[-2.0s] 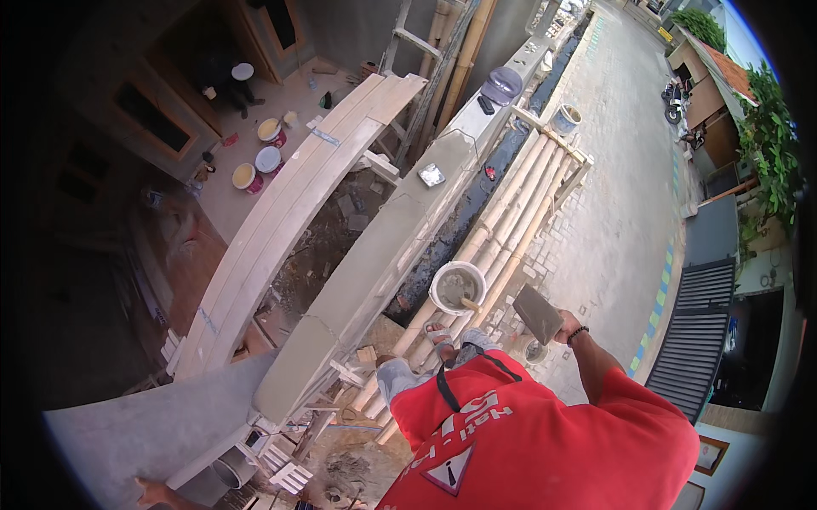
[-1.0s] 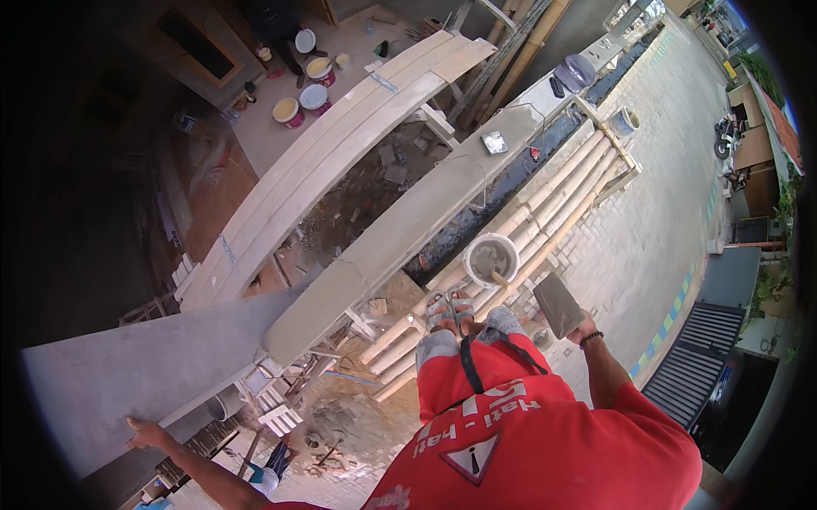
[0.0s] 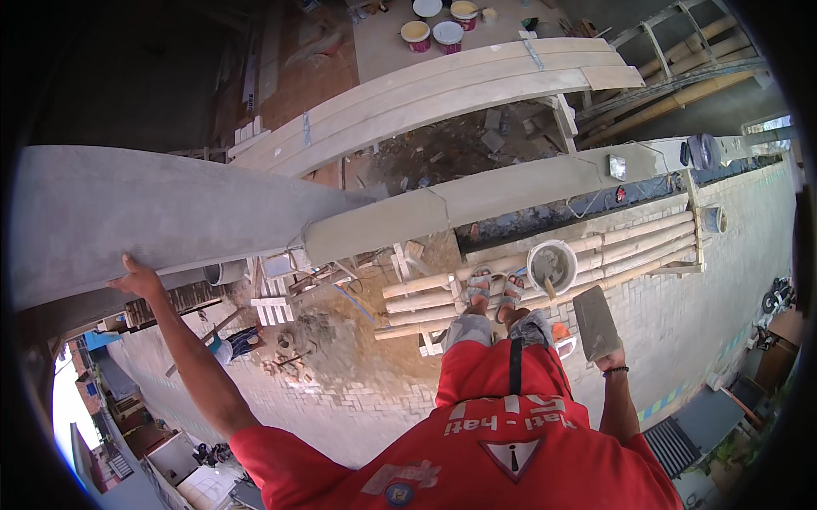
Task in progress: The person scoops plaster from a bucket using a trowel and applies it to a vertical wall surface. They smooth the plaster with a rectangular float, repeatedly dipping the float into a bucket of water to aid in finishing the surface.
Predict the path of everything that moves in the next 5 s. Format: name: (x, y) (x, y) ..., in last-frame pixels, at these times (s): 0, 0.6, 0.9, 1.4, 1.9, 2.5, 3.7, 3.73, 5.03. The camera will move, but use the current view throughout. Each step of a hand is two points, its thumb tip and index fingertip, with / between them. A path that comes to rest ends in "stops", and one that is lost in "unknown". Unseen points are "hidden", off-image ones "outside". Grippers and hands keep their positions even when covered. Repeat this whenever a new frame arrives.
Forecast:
rectangular plastering float: (596, 323) (583, 294) (566, 294) (539, 295) (509, 289) (515, 289) (537, 282) stops
wooden-handled metal trowel: (548, 283) (548, 283) (548, 283) (548, 283) (548, 283) (545, 285) (554, 293) (555, 291) (554, 303)
left hand: (126, 252)/(110, 287) (241, 256)/(211, 264) (508, 294)/(505, 281) (528, 294)/(532, 282) (500, 285)/(507, 280) (507, 282)/(514, 283) (533, 275)/(538, 279) stops
right hand: (606, 330)/(598, 324) (598, 299)/(585, 294) (578, 298)/(564, 292) (554, 303)/(541, 303) (546, 316)/(551, 310) (538, 297)/(545, 295) (550, 322)/(555, 310) (549, 320)/(554, 308) (569, 318)/(557, 321)

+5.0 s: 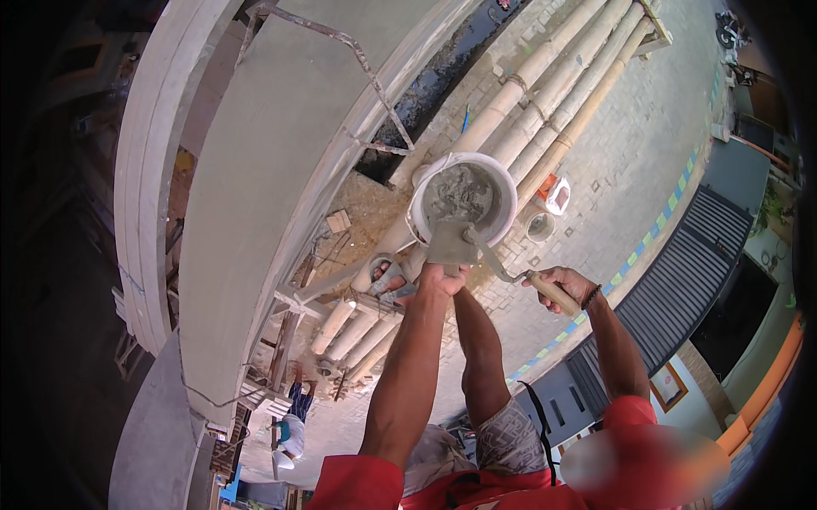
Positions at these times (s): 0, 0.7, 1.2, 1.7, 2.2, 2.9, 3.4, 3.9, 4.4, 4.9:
rectangular plastering float: (451, 245) (450, 246) (449, 248) (458, 255) (459, 256) (434, 270) (407, 308) (396, 344) (402, 363) (430, 434)
wooden-handled metal trowel: (503, 273) (493, 251) (488, 281) (487, 230) (488, 229) (471, 226) (482, 222) stops
left hand: (439, 237)/(447, 235) (435, 242)/(444, 238) (434, 248)/(443, 244) (443, 249)/(454, 245) (442, 250)/(454, 246) (417, 266)/(432, 257) (392, 307)/(407, 295) (373, 350)/(387, 336) (386, 371)/(394, 351) (397, 465)/(411, 412)
right hand: (543, 278)/(526, 286) (510, 289)/(509, 266) (510, 315)/(507, 292) (502, 269)/(501, 249) (499, 267)/(499, 245) (486, 252)/(486, 240) (419, 241)/(410, 222) (423, 234)/(415, 223) (454, 267)/(446, 249) (489, 449)/(436, 445)

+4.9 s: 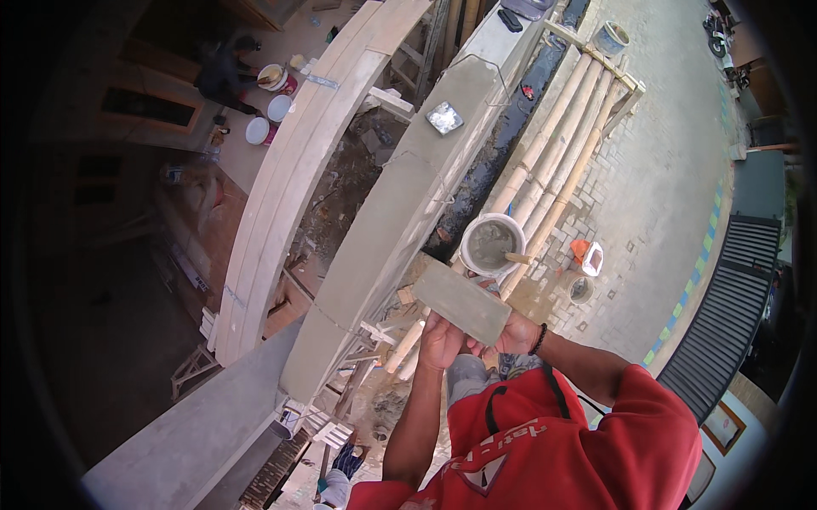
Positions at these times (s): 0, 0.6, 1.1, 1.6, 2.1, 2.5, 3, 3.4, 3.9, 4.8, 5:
rectangular plastering float: (462, 302) (549, 306) (605, 323) (626, 287) (658, 182) (663, 179) (677, 183) (690, 164) (694, 155) (670, 34) (665, 15)
left hand: (446, 316)/(454, 294) (415, 355)/(405, 342) (390, 396)/(389, 390) (397, 337)/(390, 330) (449, 224)/(438, 220) (467, 176)/(455, 173) (498, 157)/(487, 157) (538, 122)/(527, 124) (540, 98)/(533, 101) (582, 40)/(570, 45) (580, 47)/(570, 53)
right hand: (490, 311)/(467, 321) (568, 312)/(555, 308) (615, 330)/(608, 326) (636, 291)/(629, 287) (671, 189)/(662, 185) (677, 186)/(669, 183) (688, 192)/(680, 187) (701, 174)/(693, 169) (703, 163)/(696, 157) (680, 36)/(670, 34) (674, 16)/(663, 13)

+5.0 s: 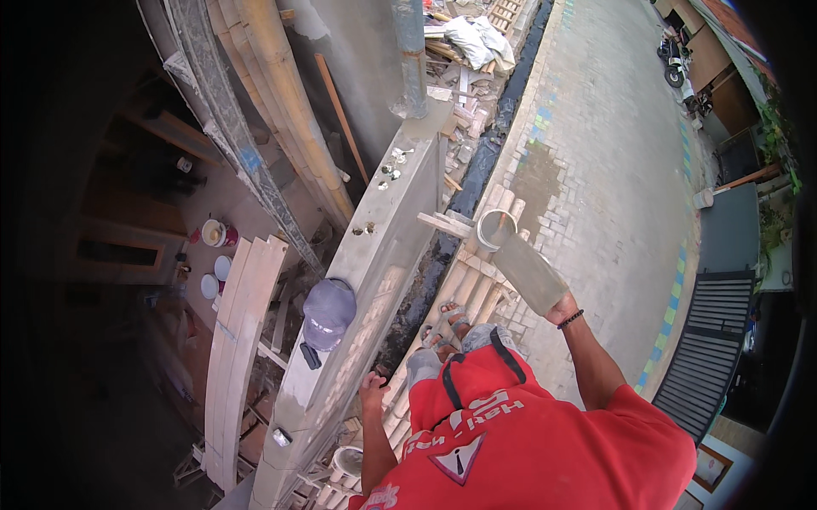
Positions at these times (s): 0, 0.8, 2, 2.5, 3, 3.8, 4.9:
rectangular plastering float: (530, 274) (551, 295) (475, 136) (455, 127) (418, 134) (413, 137) (423, 146)
left hand: (374, 378)/(371, 373) (384, 363)/(382, 357) (467, 249)/(461, 240) (442, 184)/(428, 169) (462, 304)/(448, 295) (462, 319)/(448, 312) (462, 327)/(451, 325)
right hand: (545, 274)/(529, 268) (560, 301)/(554, 288) (480, 141)/(481, 124) (467, 135)/(461, 118) (438, 140)/(425, 125) (432, 146)/(418, 132) (439, 151)/(426, 137)

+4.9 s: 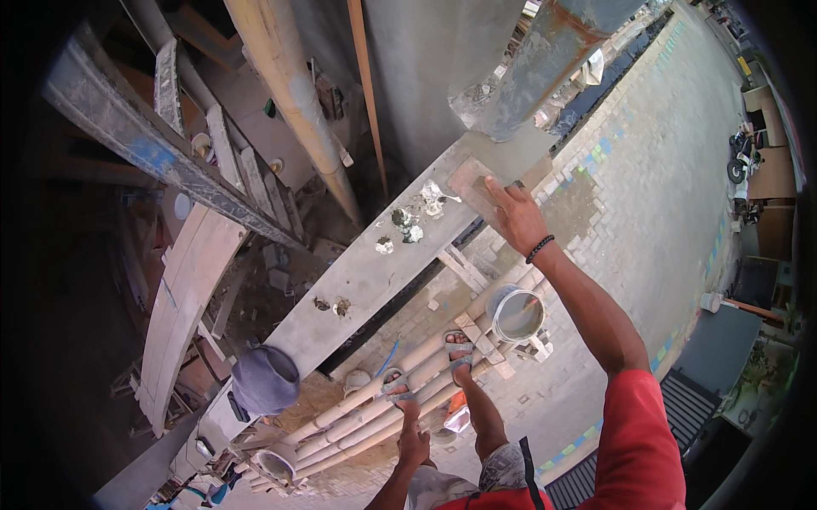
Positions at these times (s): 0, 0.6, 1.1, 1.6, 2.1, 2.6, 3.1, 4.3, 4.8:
rectangular plastering float: (480, 190) (525, 257) (484, 266) (502, 214) (524, 175) (525, 176) (582, 234) (560, 157) (554, 167)
left hand: (427, 431)/(416, 419) (423, 428)/(414, 416) (422, 432)/(414, 421) (425, 430)/(416, 420) (428, 426)/(418, 415) (427, 426)/(419, 415) (499, 272)/(483, 230) (505, 187)/(475, 146) (481, 286)/(460, 252)
right hand: (502, 210)/(492, 177) (538, 269)/(547, 242) (514, 272)/(499, 247) (522, 235)/(514, 205) (537, 199)/(536, 168) (538, 202)/(536, 173) (583, 244)/(593, 224) (572, 181)/(574, 155) (564, 189)/(567, 162)

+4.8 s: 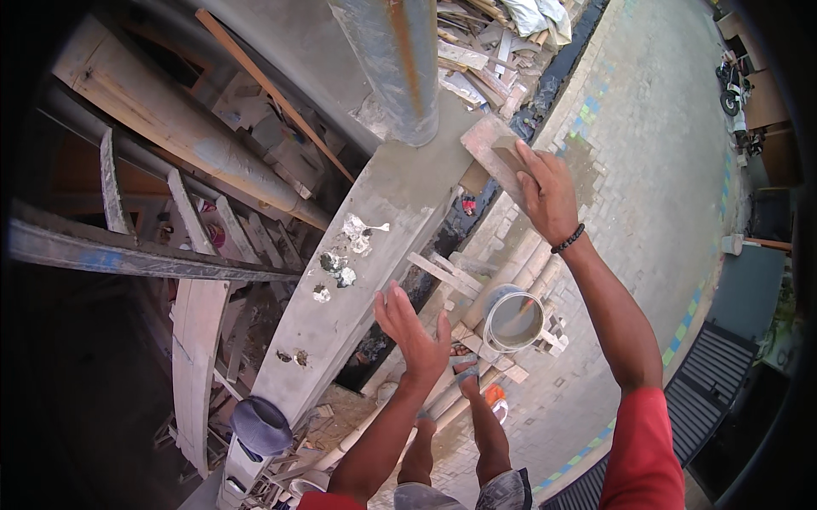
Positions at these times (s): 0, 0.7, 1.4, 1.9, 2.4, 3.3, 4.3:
rectangular plastering float: (499, 156) (506, 139) (470, 159) (478, 158) (476, 139) (466, 120) (463, 207)
left hand: (440, 316)/(398, 288) (486, 198)/(479, 185) (477, 204)/(463, 180) (478, 201)/(468, 177) (482, 207)/(463, 178) (482, 206)/(461, 178) (473, 205)/(461, 179)
right hand: (520, 180)/(513, 146) (529, 163)/(524, 130) (498, 180)/(483, 149) (507, 179)/(493, 148) (507, 150)/(489, 121) (483, 126)/(473, 97) (501, 215)/(486, 185)

